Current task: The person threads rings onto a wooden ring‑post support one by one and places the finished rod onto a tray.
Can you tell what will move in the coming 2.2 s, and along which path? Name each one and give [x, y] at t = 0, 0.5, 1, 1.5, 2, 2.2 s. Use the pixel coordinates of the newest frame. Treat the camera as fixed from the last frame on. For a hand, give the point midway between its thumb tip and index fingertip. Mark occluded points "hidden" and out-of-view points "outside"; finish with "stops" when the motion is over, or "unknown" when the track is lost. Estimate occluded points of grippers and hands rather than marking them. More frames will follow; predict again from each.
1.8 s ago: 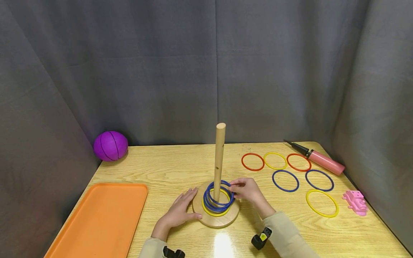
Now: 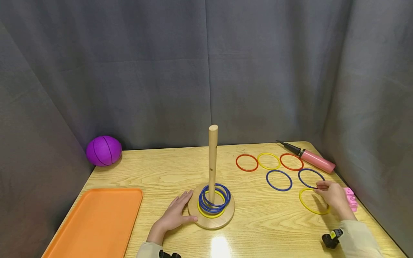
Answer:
yellow plastic ring: [315, 201] [314, 202] [310, 205] [296, 192] [265, 167] [255, 161]
right hand: [310, 183] [312, 189] [311, 191] [298, 180] [270, 157] [263, 151]

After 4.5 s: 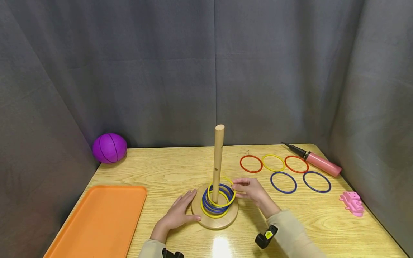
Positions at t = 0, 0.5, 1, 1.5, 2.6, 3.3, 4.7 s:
blue plastic ring: [283, 182] [283, 182] [283, 182] [283, 182] [281, 189] [264, 173] hidden
right hand: [231, 181] [234, 184] [261, 173] [283, 170] [286, 181] [270, 165] unknown

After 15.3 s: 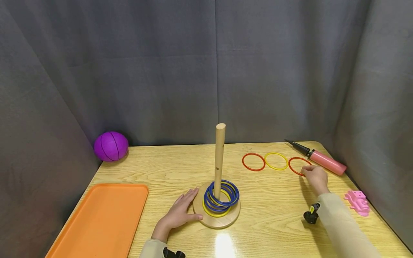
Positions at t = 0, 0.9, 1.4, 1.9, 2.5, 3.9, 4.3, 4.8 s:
red plastic ring: [301, 166] [301, 167] [297, 170] [294, 174] [294, 173] [289, 174] [286, 173] [266, 148]
right hand: [298, 167] [299, 169] [297, 170] [293, 173] [292, 172] [295, 170] [292, 168] [276, 146]

